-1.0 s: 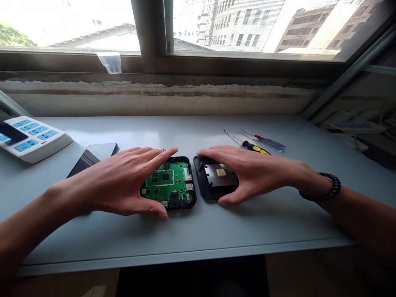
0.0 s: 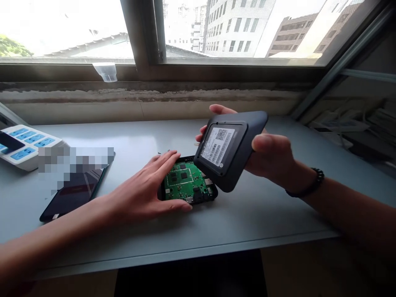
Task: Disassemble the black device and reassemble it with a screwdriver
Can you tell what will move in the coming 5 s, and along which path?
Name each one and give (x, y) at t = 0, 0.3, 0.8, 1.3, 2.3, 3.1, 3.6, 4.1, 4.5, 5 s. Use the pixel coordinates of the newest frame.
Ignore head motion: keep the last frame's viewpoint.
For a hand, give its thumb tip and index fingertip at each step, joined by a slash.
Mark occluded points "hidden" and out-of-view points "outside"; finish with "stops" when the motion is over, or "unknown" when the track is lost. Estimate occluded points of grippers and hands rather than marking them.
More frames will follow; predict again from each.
black device cover with white label: (229, 149) (233, 155) (210, 156) (192, 161) hidden (193, 154) (192, 154) (194, 160) (193, 159) (195, 165)
black device base with green circuit board: (187, 181) (194, 184) stops
left hand: (190, 209)/(179, 155) (235, 215)/(218, 140) (193, 194)/(185, 121) (178, 194)/(179, 126) (169, 160)/(174, 139) (178, 150)/(179, 159) (181, 152)/(181, 162) (179, 156)/(174, 173) (181, 156)/(180, 163) (171, 147)/(171, 163)
right hand: (248, 140)/(214, 109) (258, 157)/(218, 108) (229, 188)/(207, 113) (222, 190)/(197, 129) unknown

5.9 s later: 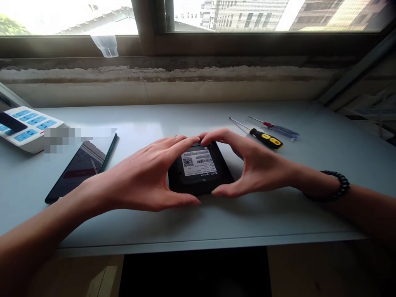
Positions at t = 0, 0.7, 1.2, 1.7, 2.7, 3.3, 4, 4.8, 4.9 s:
left hand: (198, 200)/(202, 140) (194, 201)/(200, 142) (192, 205)/(191, 142) (186, 201)/(188, 153) (186, 198)/(186, 147) (189, 187)/(184, 147) (186, 186)/(186, 154) (180, 189)/(182, 149) (178, 189)/(182, 149)
right hand: (213, 194)/(204, 148) (215, 198)/(197, 143) (226, 191)/(199, 135) (227, 190)/(199, 136) (212, 194)/(194, 147) (211, 192)/(193, 147) stops

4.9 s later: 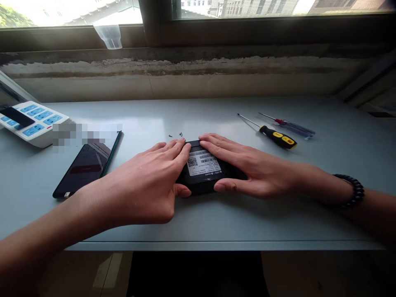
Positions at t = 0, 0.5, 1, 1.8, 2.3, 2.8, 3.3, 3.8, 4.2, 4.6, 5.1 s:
black device cover with white label: (203, 166) (203, 166) (203, 164) (205, 162) (204, 162) (205, 162) (205, 162) (207, 162) (212, 166) stops
black device base with green circuit board: (204, 192) (204, 192) (204, 192) (204, 192) (204, 192) (204, 192) (204, 192) (205, 190) (212, 192) (214, 191) (205, 191)
left hand: (183, 188)/(187, 147) (184, 186)/(188, 147) (191, 186)/(187, 147) (206, 186)/(195, 145) (206, 185)/(196, 144) (206, 186)/(197, 146) (205, 185)/(193, 144) (180, 144)/(178, 147) (186, 151)/(187, 148) (204, 178)/(188, 151) (198, 162)/(184, 143)
right hand: (216, 191)/(196, 147) (216, 190)/(199, 145) (233, 189)/(204, 138) (231, 189)/(203, 137) (227, 189)/(203, 137) (226, 189)/(199, 138) (232, 179)/(204, 130) (224, 129)/(225, 134) (218, 141)/(215, 146) (214, 174)/(205, 136) (215, 199)/(195, 144)

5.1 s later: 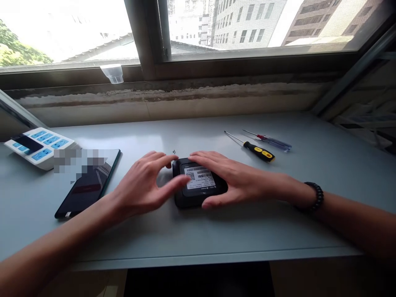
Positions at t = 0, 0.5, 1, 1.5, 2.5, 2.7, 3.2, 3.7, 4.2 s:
black device base with green circuit board: (196, 205) (204, 204) stops
black and yellow screwdriver: (251, 148) (251, 148) (251, 148) (240, 138) (234, 132) (234, 131) (233, 133) (235, 130) (226, 136)
small black screw: (165, 155) (165, 155) (165, 155) (170, 161) (181, 173) (185, 181) (188, 188) (187, 187) (184, 187)
left hand: (187, 179)/(177, 160) (165, 158)/(167, 157) (158, 149)/(162, 151) (163, 159)/(164, 162) (180, 169)/(178, 175) (186, 177)/(181, 185) (185, 182)/(184, 189) (185, 182)/(188, 187) (175, 164)/(180, 167)
right hand: (204, 213)/(186, 161) (240, 124)/(245, 133) (243, 143)/(269, 142) (233, 141)/(246, 146) (225, 131)/(238, 137) (225, 131)/(238, 138) (226, 132)/(237, 140) (228, 128)/(235, 138) (229, 134)/(230, 137)

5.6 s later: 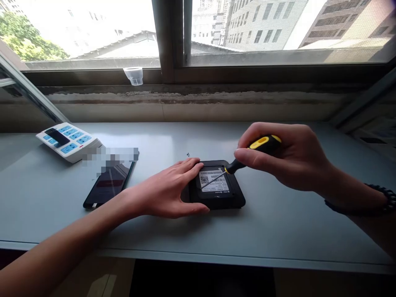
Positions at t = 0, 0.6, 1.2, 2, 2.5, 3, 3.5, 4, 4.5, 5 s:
black and yellow screwdriver: (241, 160) (217, 141) (223, 157) (217, 159) (215, 161) (219, 160) (211, 154) (216, 157) (220, 165) (214, 157)
left hand: (208, 212)/(204, 165) (206, 208)/(208, 178) (217, 209)/(211, 186) (219, 213)/(214, 178) (218, 211)/(214, 178) (217, 210)/(214, 182) (219, 211)/(214, 178) (217, 210)/(210, 181) stops
right hand: (227, 162)/(243, 160) (203, 156)/(228, 151) (203, 167)/(245, 154) (201, 160)/(211, 172) (205, 155)/(208, 171) (196, 159)/(205, 168) (207, 159)/(185, 160) (203, 153)/(211, 165) (212, 162)/(221, 172) (212, 160)/(222, 166)

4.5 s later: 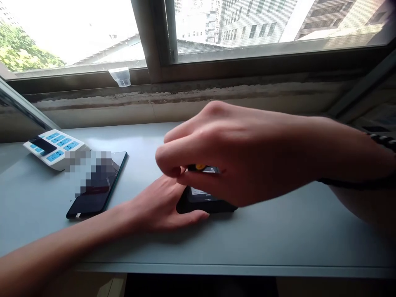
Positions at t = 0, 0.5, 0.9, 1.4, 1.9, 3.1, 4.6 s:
black and yellow screwdriver: (197, 167) (191, 159) (195, 161) (191, 155) (190, 167) (189, 151) (245, 142)
left hand: (208, 214)/(202, 187) (208, 216)/(201, 185) (206, 215)/(200, 185) (207, 213)/(200, 180) (205, 212)/(202, 188) (203, 213)/(196, 182) (176, 152)/(178, 153)
right hand: (190, 164)/(196, 176) (190, 163)/(199, 169) (187, 161)/(202, 170) (185, 158)/(191, 166) (192, 173)/(187, 179) (176, 161)/(193, 163) (244, 132)/(254, 140)

